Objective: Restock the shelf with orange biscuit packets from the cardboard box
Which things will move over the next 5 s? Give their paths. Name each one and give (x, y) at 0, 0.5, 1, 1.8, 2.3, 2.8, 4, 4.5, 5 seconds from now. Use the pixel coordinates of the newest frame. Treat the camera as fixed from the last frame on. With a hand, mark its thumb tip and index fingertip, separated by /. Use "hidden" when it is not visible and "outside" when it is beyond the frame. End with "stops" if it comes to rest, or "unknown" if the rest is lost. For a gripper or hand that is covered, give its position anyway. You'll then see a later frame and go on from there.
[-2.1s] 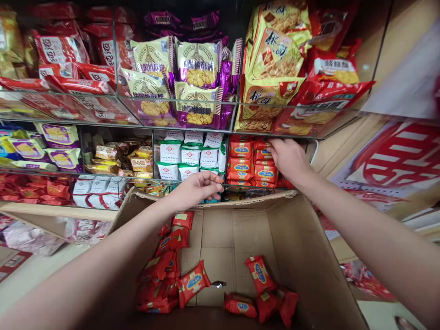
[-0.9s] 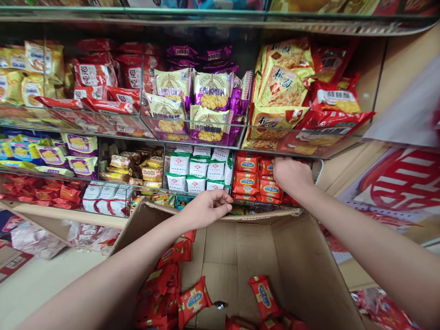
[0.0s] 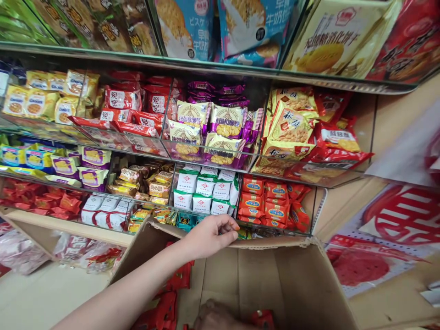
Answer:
orange biscuit packet: (210, 300) (225, 263) (240, 227) (264, 203) (285, 190) (285, 189) (277, 190) stops
orange biscuit packet: outside outside outside outside outside outside hidden hidden (229, 313)
left hand: (240, 236)/(238, 235) (239, 229)/(235, 230) (237, 222)/(239, 223) (262, 194)/(263, 202) (287, 178)/(289, 176) (284, 173)/(290, 169) outside/(257, 327) unknown
right hand: outside outside (244, 228)/(245, 216) (234, 268)/(233, 272) (246, 285)/(240, 290) (249, 290)/(243, 293) (253, 323)/(249, 319) unknown

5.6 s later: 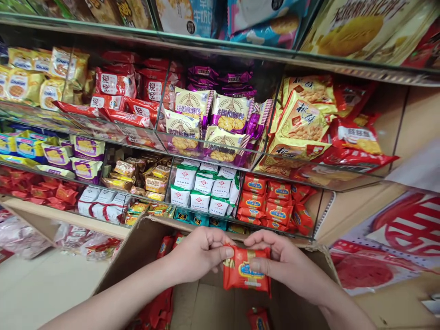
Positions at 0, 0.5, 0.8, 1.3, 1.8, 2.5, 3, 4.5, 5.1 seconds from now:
orange biscuit packet: (246, 270) (307, 209) (306, 219) (297, 217) (296, 216) (296, 217) (295, 217) hidden hidden
left hand: (241, 253)/(237, 259) (219, 218)/(221, 221) (217, 225)/(222, 225) (216, 224)/(221, 223) stops
right hand: (249, 266)/(244, 248) (312, 211)/(318, 208) (302, 214)/(312, 215) (295, 213)/(302, 213) (300, 223)/(305, 218) (305, 223)/(304, 220) (300, 221)/(300, 216) (278, 189)/(287, 182) (288, 202)/(300, 190)

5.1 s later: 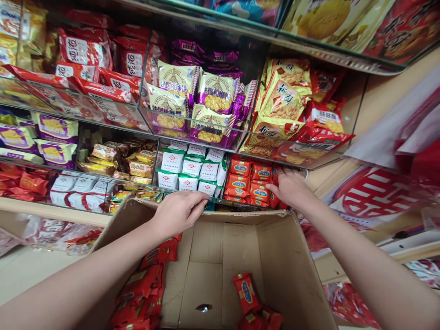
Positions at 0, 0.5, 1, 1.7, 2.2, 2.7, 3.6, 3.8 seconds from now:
orange biscuit packet: (246, 292) (237, 297) (222, 299) (254, 226) (295, 176) (300, 174) (295, 175) (295, 175)
left hand: (205, 203)/(208, 199) (204, 204)/(208, 202) (204, 205)/(209, 203) (245, 231)/(241, 218) (284, 175)/(285, 177) (294, 164)/(288, 164) (284, 164)/(281, 167) (285, 170)/(280, 169)
right hand: (268, 183)/(279, 172) (236, 288)/(227, 274) (232, 310)/(223, 294) (254, 227)/(257, 204) (279, 241)/(275, 233) (278, 251)/(272, 246) (270, 261)/(266, 260) (268, 263)/(265, 262)

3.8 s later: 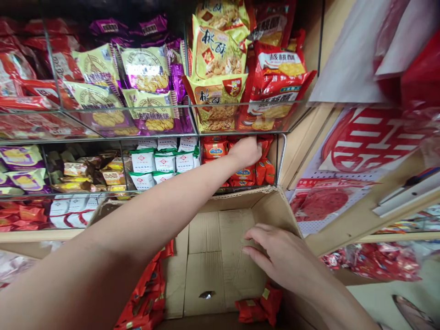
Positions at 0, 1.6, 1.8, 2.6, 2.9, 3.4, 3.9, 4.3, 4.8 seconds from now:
orange biscuit packet: (250, 310) hidden hidden hidden (187, 232) (194, 216) (189, 208) (189, 206) (190, 201)
right hand: (250, 246)/(248, 246) (263, 280)/(250, 277) unknown

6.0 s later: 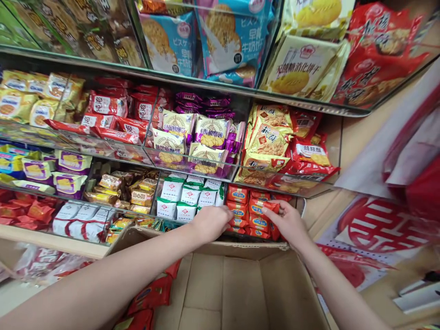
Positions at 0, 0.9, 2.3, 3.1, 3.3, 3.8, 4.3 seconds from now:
orange biscuit packet: (264, 211) (260, 222) (269, 219) (260, 223) (262, 224) (263, 224) (264, 226)
left hand: (229, 224)/(230, 224) (228, 224)/(233, 222) (263, 219)/(266, 219) (252, 227)/(257, 217) (252, 222)/(255, 219) (253, 225)/(255, 219) (252, 225)/(257, 218)
right hand: (264, 207)/(268, 204) (269, 220)/(269, 221) (278, 228)/(274, 226) (265, 226)/(262, 217) (265, 226)/(263, 220) (292, 233)/(290, 237) (286, 264)/(285, 270)

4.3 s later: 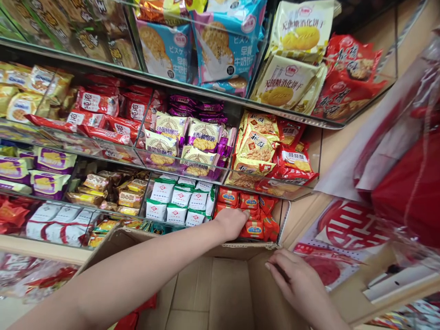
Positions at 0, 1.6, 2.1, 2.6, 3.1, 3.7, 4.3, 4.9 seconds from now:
orange biscuit packet: hidden hidden (191, 306) (188, 280) (206, 248) (225, 214) (219, 223) (225, 223)
left hand: (241, 227)/(246, 220) outside/(199, 314) (195, 320)/(210, 285) (193, 287)/(201, 265) (200, 256)/(209, 232) (217, 218)/(221, 209) (213, 224)/(218, 213) (219, 225)/(219, 215)
right hand: (271, 264)/(270, 270) outside (224, 257)/(218, 258) (226, 223)/(228, 223) (225, 220)/(229, 224) (235, 213)/(229, 204) (227, 227)/(221, 219) (228, 225)/(227, 219)

